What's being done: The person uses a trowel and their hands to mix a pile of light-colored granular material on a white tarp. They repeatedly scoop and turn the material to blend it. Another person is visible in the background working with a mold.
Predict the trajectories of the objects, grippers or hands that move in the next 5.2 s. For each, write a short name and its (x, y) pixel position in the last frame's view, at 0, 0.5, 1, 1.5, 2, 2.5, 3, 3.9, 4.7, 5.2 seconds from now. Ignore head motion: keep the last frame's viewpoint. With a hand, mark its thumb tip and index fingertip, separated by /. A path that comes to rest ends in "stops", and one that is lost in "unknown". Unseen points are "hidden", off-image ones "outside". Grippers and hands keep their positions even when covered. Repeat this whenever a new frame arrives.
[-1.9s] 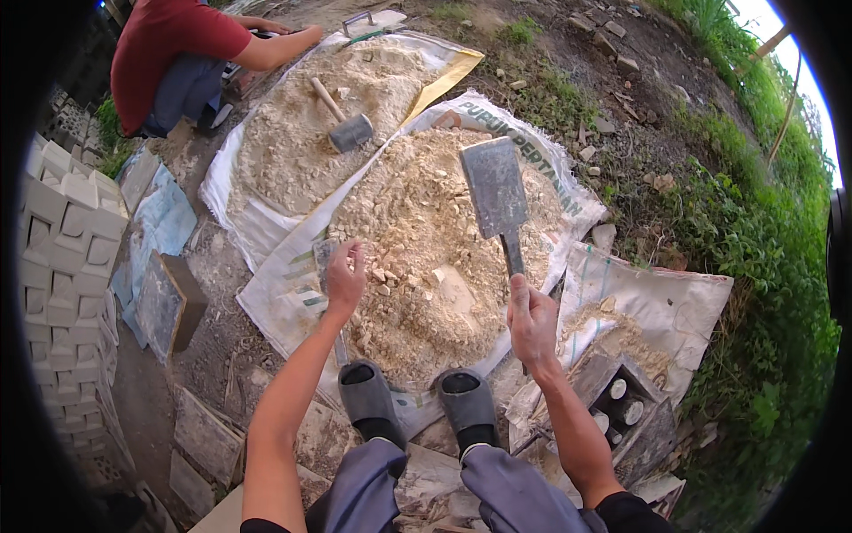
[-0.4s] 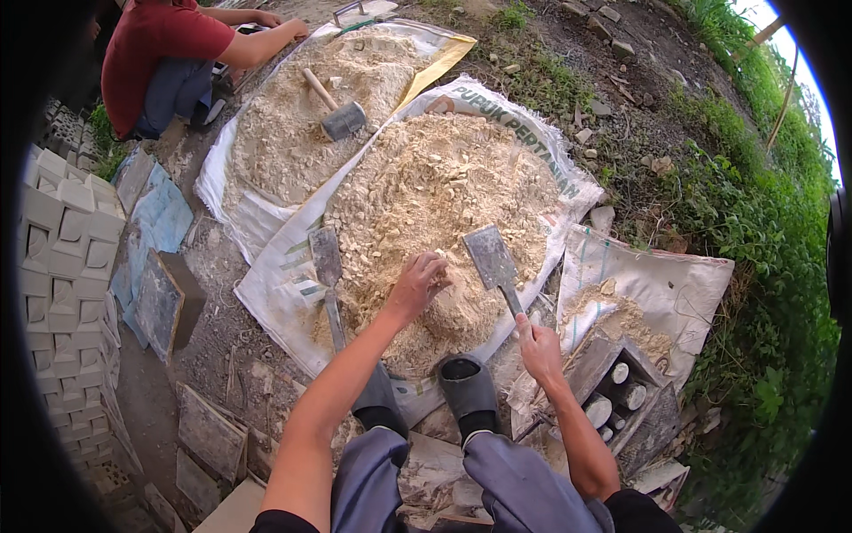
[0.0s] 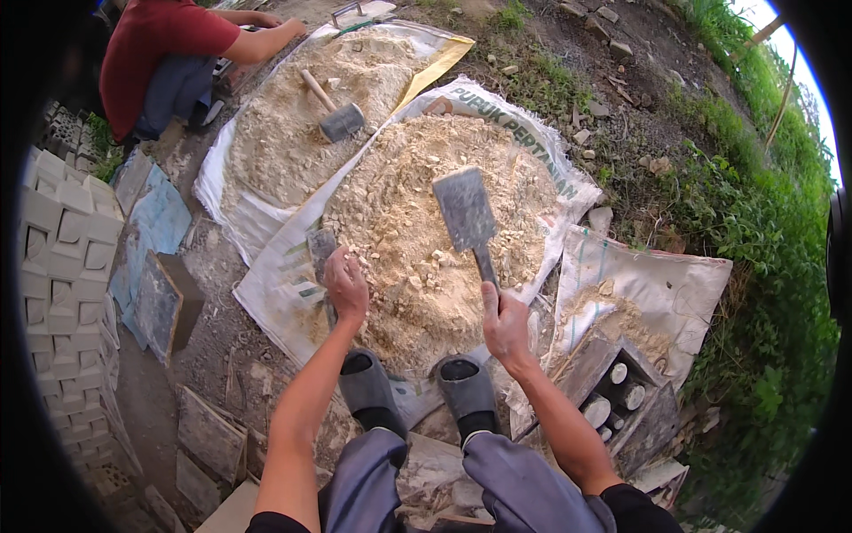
flat gray paddle trowel: (469, 219) (465, 237) (464, 296) (495, 237) (462, 297) (457, 281) (492, 280) (465, 293) (474, 292) (483, 278)
narrow dusty gray paddle trowel: (321, 256) (321, 256) (321, 256) (321, 256) (321, 256) (321, 256) (321, 256) (311, 263) (302, 262) (302, 262)
left hand: (354, 261)/(347, 252) (386, 300)/(382, 287) (415, 303)/(411, 283) (410, 267)/(409, 251) (411, 301)/(391, 254) (388, 275)/(383, 239) (415, 245)/(397, 225) (301, 286)/(290, 275) (371, 331)/(359, 297) (439, 294)/(434, 273)
right hand: (485, 288)/(490, 316) (489, 303)/(497, 332) (496, 333)/(507, 357) (515, 301)/(518, 333) (492, 335)/(504, 359) (481, 314)/(494, 338) (510, 329)/(511, 360) (491, 338)/(501, 364) (499, 338)/(505, 366) (506, 327)/(510, 357)

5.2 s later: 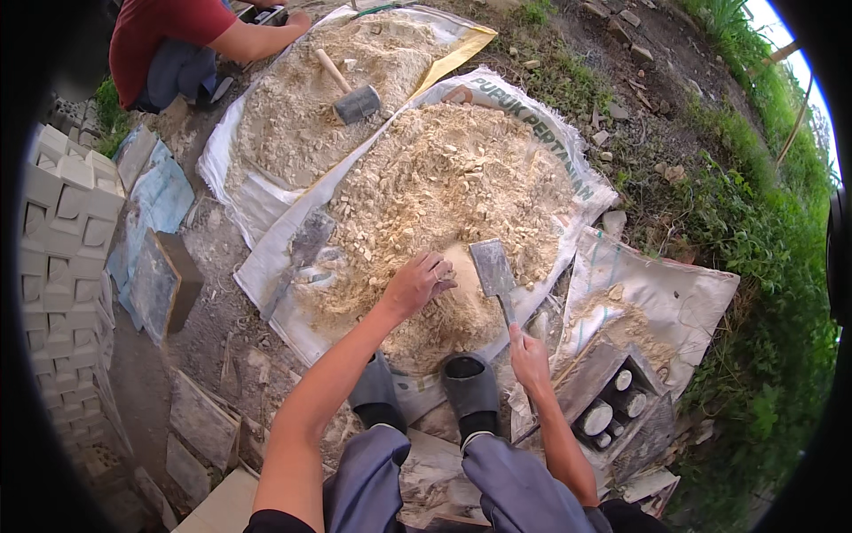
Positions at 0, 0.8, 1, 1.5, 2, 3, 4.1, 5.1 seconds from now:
flat gray paddle trowel: (494, 274) (463, 274) (491, 224) (473, 279) (547, 255) (479, 268) (476, 275) (487, 229)
left hand: (448, 288)/(445, 266) (399, 278)/(393, 254) (395, 278)/(390, 255) (392, 269)/(377, 241) (405, 261)/(400, 248) (443, 295)/(430, 258) (392, 242)/(388, 234) (394, 275)/(396, 259)
right hand: (515, 326)/(516, 357) (494, 318)/(502, 344) (506, 298)/(505, 330) (497, 327)/(501, 356) (548, 304)/(540, 337) (499, 322)/(500, 348) (500, 320)/(499, 345) (496, 305)/(491, 329)

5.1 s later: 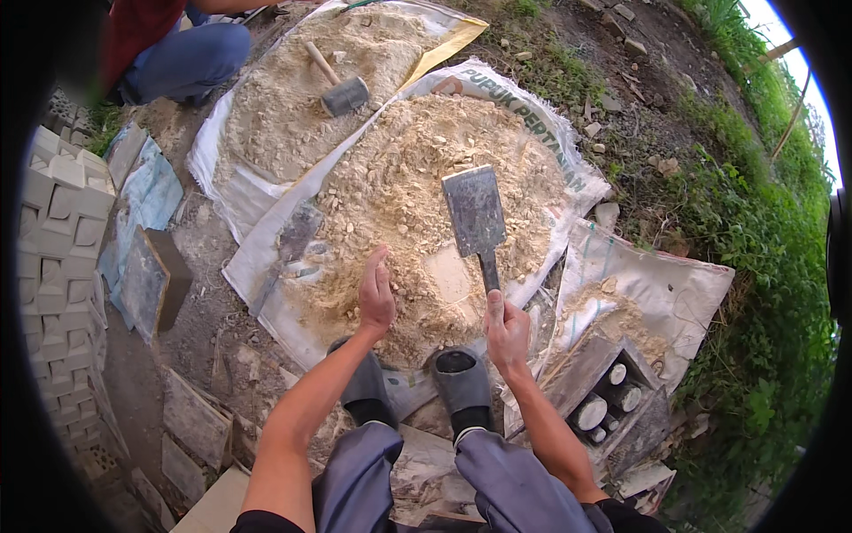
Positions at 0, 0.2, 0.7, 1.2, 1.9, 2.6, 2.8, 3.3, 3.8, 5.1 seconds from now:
flat gray paddle trowel: (477, 220) (450, 269) (507, 252) (460, 263) (453, 276) (443, 278) (440, 277) (487, 232) (448, 285) (516, 263)
left hand: (383, 268)/(385, 251) (388, 264)/(378, 247) (447, 254)/(433, 233) (389, 255)/(373, 235) (399, 273)/(398, 253) (357, 230)/(331, 214) (365, 240)/(341, 220) (414, 253)/(419, 234) (391, 266)/(389, 247) (452, 290)/(461, 236)
right hand: (487, 297)/(483, 322) (476, 312)/(482, 335) (518, 311)/(513, 345) (484, 307)/(485, 331) (477, 317)/(485, 344) (475, 318)/(482, 344) (473, 321)/(479, 346) (509, 299)/(509, 334) (481, 328)/(491, 351) (520, 326)/(521, 358)

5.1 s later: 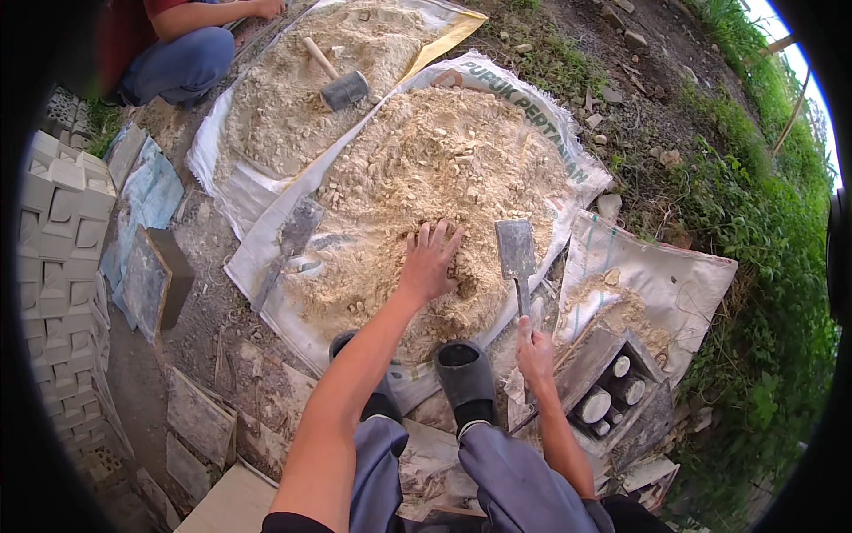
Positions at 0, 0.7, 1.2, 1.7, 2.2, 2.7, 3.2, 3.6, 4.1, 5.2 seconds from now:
flat gray paddle trowel: (516, 256) (462, 244) (475, 227) (504, 208) (468, 247) (503, 152) (457, 215) (484, 197) (451, 260) (503, 209)
left hand: (453, 283)/(461, 229) (424, 277)/(406, 237) (390, 254)/(391, 226) (416, 253)/(421, 224) (419, 268)/(406, 240) (439, 243)/(434, 209) (403, 212)/(396, 193) (441, 247)/(439, 219) (398, 256)/(385, 221) (413, 251)/(414, 232)
right hand: (522, 319)/(523, 351) (492, 311)/(497, 316) (487, 307)/(491, 314) (507, 295)/(505, 312) (501, 306)/(500, 329) (540, 223)/(540, 244) (504, 243)/(520, 247) (527, 259)/(528, 278) (483, 310)/(487, 329) (510, 289)/(501, 323)

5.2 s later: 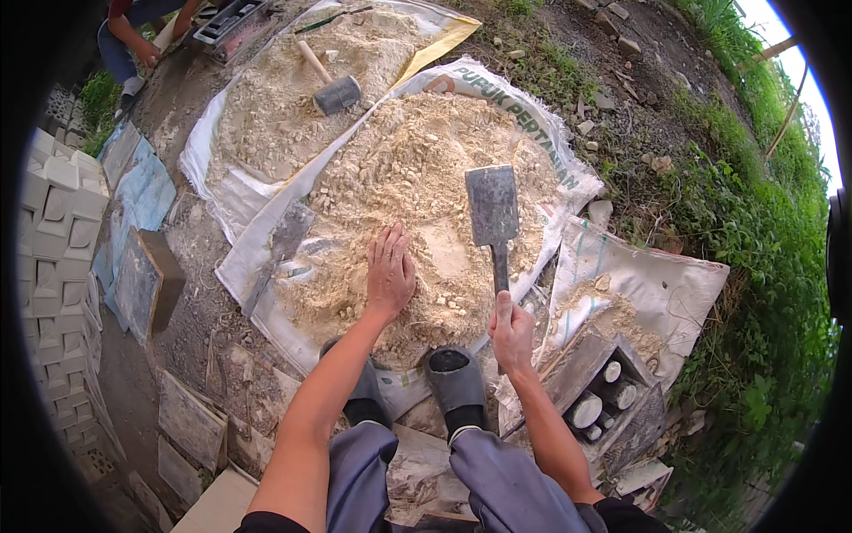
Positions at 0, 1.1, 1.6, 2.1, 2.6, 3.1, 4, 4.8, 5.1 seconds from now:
flat gray paddle trowel: (494, 216) (536, 231) (446, 248) (533, 244) (425, 278) (501, 233) (468, 162) (448, 200) (463, 229)
left hand: (403, 256)/(405, 237) (432, 240)/(434, 219) (417, 229)/(407, 222) (408, 243)/(395, 228) (386, 236)/(376, 217) (406, 242)/(381, 219) (426, 279)/(425, 258) (431, 274)/(427, 254) (423, 260)/(424, 234)
right hand: (500, 295)/(492, 329) (543, 288)/(545, 311) (466, 306)/(474, 325) (534, 298)/(535, 319) (442, 303)/(454, 319) (506, 289)/(508, 308) (501, 248)/(508, 267) (471, 258)/(478, 265) (484, 294)/(486, 309)

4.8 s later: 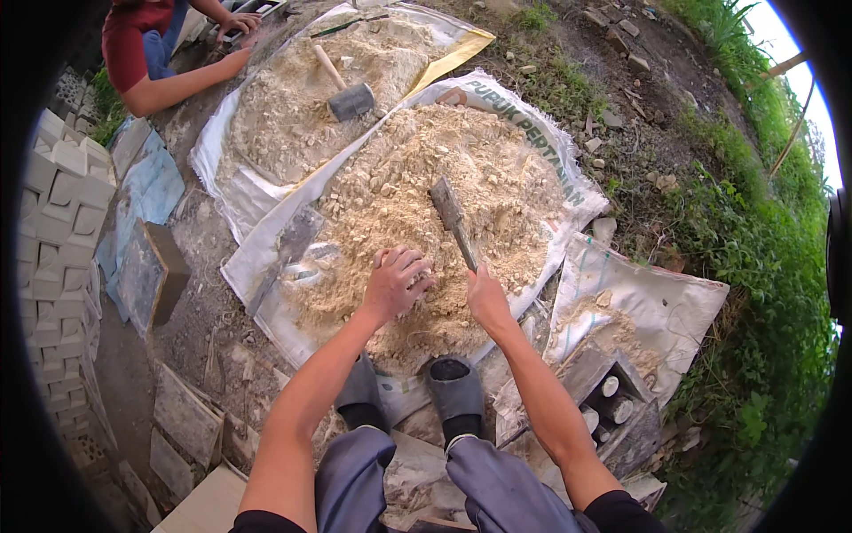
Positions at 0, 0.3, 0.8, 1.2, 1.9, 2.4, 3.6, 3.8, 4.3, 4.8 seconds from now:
flat gray paddle trowel: (450, 212) (464, 241) (444, 247) (467, 233) (475, 199) (478, 212) (479, 228) (478, 225) (470, 219) (469, 276)
left hand: (431, 285)/(428, 264) (423, 270)/(425, 245) (403, 266)/(387, 237) (399, 265)/(392, 253) (406, 253)/(384, 227) (393, 269)/(377, 240) (375, 240)/(369, 221) (374, 237)/(370, 223) (403, 227)/(398, 204) (435, 283)/(423, 243)
right hand: (471, 269)/(477, 277) (483, 306)/(484, 320) (463, 314)/(468, 319) (472, 315)/(477, 322) (483, 297)/(483, 312) (486, 303)/(487, 315) (497, 307)/(495, 325) (485, 308)/(487, 322) (485, 305)/(489, 320) (492, 338)/(491, 356)

